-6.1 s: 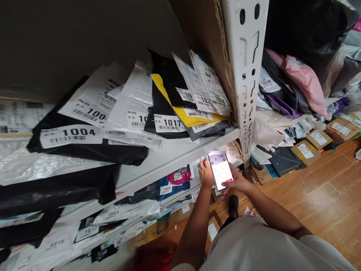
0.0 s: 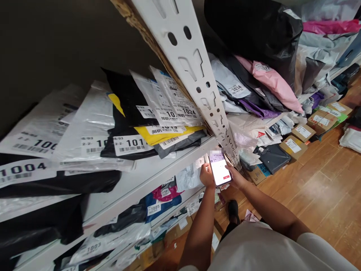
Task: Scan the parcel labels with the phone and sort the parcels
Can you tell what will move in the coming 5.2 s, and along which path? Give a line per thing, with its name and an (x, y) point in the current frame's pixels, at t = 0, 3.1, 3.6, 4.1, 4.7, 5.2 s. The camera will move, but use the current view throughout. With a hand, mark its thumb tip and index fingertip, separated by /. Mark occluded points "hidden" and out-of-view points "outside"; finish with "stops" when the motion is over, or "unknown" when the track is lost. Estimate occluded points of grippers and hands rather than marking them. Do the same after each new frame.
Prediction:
smartphone: (219, 168) (300, 190) (356, 267) outside outside outside
right hand: (222, 167)/(219, 164) (309, 205)/(293, 184) outside/(337, 247) outside outside outside

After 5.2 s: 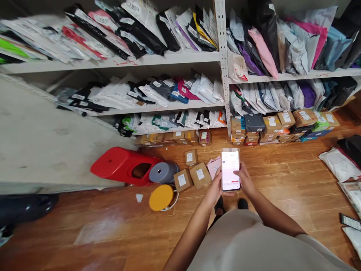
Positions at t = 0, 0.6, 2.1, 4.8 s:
smartphone: (231, 170) (229, 171) (234, 175) (214, 170)
left hand: (224, 171)/(225, 163) (225, 180)/(220, 165) (229, 197)/(226, 169) (192, 160)/(185, 158)
right hand: (232, 172)/(233, 165) (233, 180)/(232, 164) (237, 177)/(236, 170) (215, 169)/(213, 170)

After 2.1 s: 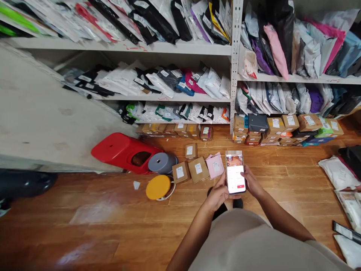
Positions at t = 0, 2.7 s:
smartphone: (235, 172) (212, 167)
left hand: (229, 193)/(228, 166) (191, 154)/(185, 152)
right hand: (238, 174)/(238, 168) (214, 165)/(211, 166)

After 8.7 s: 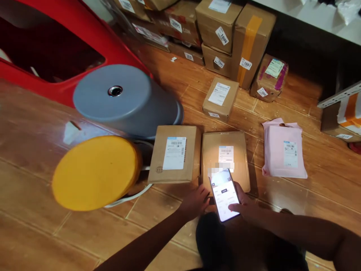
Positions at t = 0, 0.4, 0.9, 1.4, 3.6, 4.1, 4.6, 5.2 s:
smartphone: (225, 193) (222, 187) (224, 186) (224, 184) (216, 188) (215, 181) (217, 180) (220, 180)
right hand: (226, 207)/(223, 186) (221, 202)/(222, 180) (223, 200)/(226, 178) (223, 200)/(226, 177) (216, 211)/(216, 181) (216, 203)/(216, 174) (215, 201)/(216, 173) (221, 193)/(222, 175)

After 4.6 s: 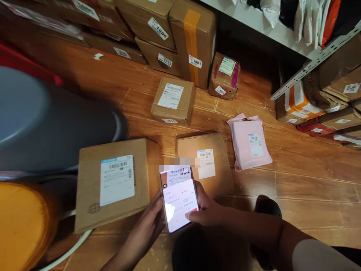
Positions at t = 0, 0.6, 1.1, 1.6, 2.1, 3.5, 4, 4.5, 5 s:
smartphone: (179, 198) (184, 196) (187, 197) (186, 194) (187, 192) (201, 198) (202, 195) stops
left hand: (169, 194)/(177, 191) (177, 202)/(183, 190) (175, 203)/(186, 191) (175, 211)/(188, 190) (185, 209)/(186, 187) (191, 226)/(202, 187) (193, 225)/(202, 184) stops
right hand: (180, 223)/(179, 189) (186, 211)/(187, 189) (181, 203)/(189, 188) (192, 199)/(192, 184) (194, 204)/(189, 183) (208, 197)/(204, 188) (209, 194)/(205, 185) stops

